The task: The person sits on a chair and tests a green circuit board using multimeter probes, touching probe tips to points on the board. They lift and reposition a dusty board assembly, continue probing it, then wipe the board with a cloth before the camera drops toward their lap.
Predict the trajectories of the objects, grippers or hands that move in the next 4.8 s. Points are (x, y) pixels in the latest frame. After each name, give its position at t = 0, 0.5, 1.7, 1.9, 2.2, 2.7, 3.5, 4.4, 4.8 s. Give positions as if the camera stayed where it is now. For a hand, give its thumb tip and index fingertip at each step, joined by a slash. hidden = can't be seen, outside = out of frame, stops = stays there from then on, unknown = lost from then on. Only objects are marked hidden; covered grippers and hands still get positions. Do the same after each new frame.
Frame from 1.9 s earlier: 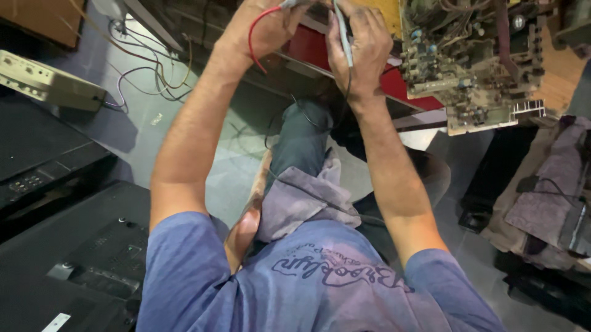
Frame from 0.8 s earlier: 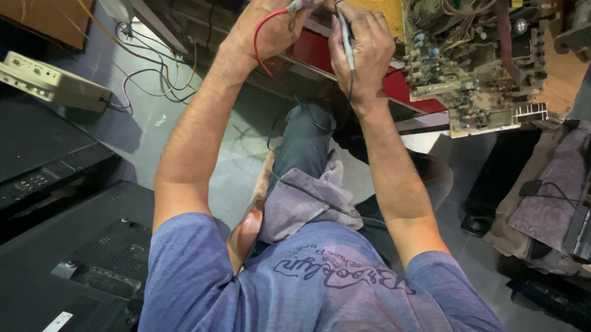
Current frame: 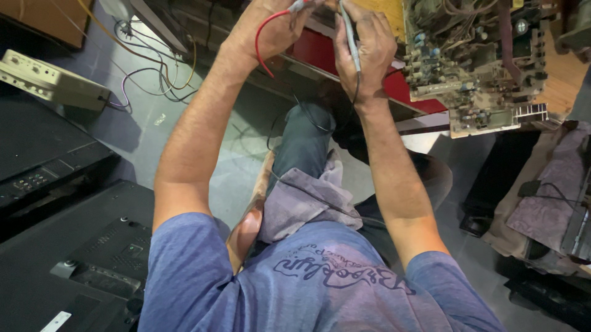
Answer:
grey multimeter probe with red lead: (299, 6) (304, 5) (269, 10) (263, 11) (266, 11) (267, 11) (270, 11) (275, 11) (275, 11)
right hand: (339, 18)/(346, 3) (340, 19)/(346, 2) (336, 26)/(340, 8) (335, 24)/(339, 10) (336, 25)/(339, 14) (336, 25)/(340, 15) (337, 25)/(342, 16) (334, 25)/(339, 11) (333, 25)/(340, 12)

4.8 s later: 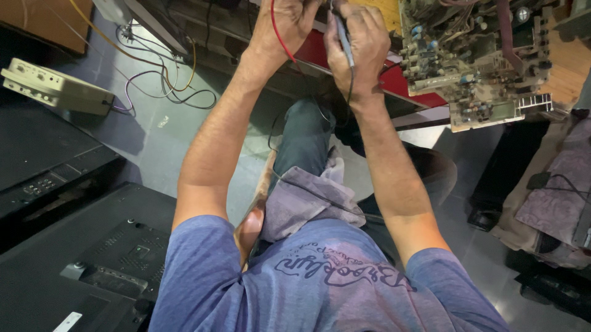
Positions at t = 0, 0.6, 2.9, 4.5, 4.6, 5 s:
grey multimeter probe with black lead: (344, 38) (344, 40) (343, 40) (371, 27) stops
right hand: (332, 17)/(338, 3) (333, 19)/(340, 8) (332, 21)/(338, 6) outside/(352, 5) stops

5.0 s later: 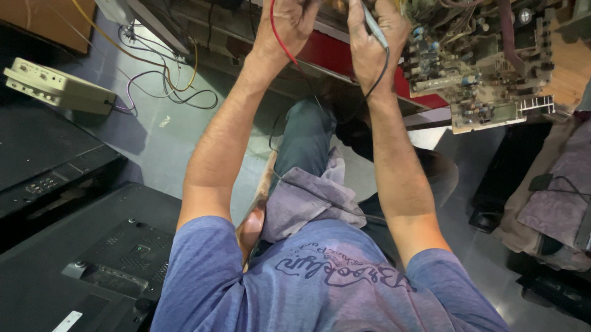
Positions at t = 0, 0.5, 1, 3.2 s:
grey multimeter probe with red lead: (272, 4) (274, 3) (275, 2) outside
grey multimeter probe with black lead: (374, 26) (375, 25) (374, 26) (354, 54)
right hand: outside/(354, 5) outside/(354, 1) outside (347, 38)/(351, 23)

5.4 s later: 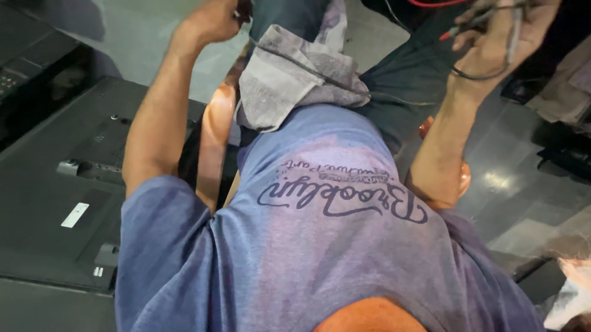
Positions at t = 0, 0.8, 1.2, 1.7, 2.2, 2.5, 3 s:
grey multimeter probe with red lead: (466, 26) (364, 77) (384, 77) (423, 48) (416, 47) (391, 41) (357, 9)
grey multimeter probe with black lead: (513, 32) (376, 82) (395, 80) (418, 38) (409, 43) (399, 48) (365, 17)
black power cord: (300, 67) outside outside (276, 8) outside outside (308, 20)
left hand: (243, 24)/(254, 15) outside outside (355, 63)/(355, 49) outside outside (310, 34)/(308, 16)
right hand: (502, 2)/outside (360, 84)/(360, 69) (372, 86)/(369, 79) (394, 54)/(392, 55) (391, 56)/(389, 58) (365, 50)/(362, 53) (333, 19)/(333, 18)

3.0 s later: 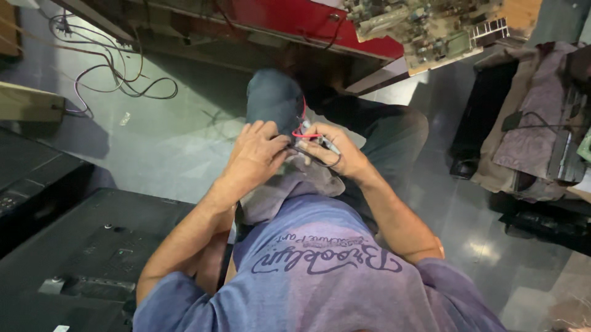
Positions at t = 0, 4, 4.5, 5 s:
grey multimeter probe with red lead: (320, 138) (328, 109) (333, 112) (344, 112)
grey multimeter probe with black lead: (327, 143) (331, 119) (336, 120) (347, 119)
black power cord: (288, 148) (130, 69) (145, 65) (160, 60)
left hand: (290, 156)/(287, 145) outside unknown
right hand: (305, 146)/(305, 144) (315, 108)/(323, 116) (321, 109)/(327, 117) (332, 111)/(338, 119)

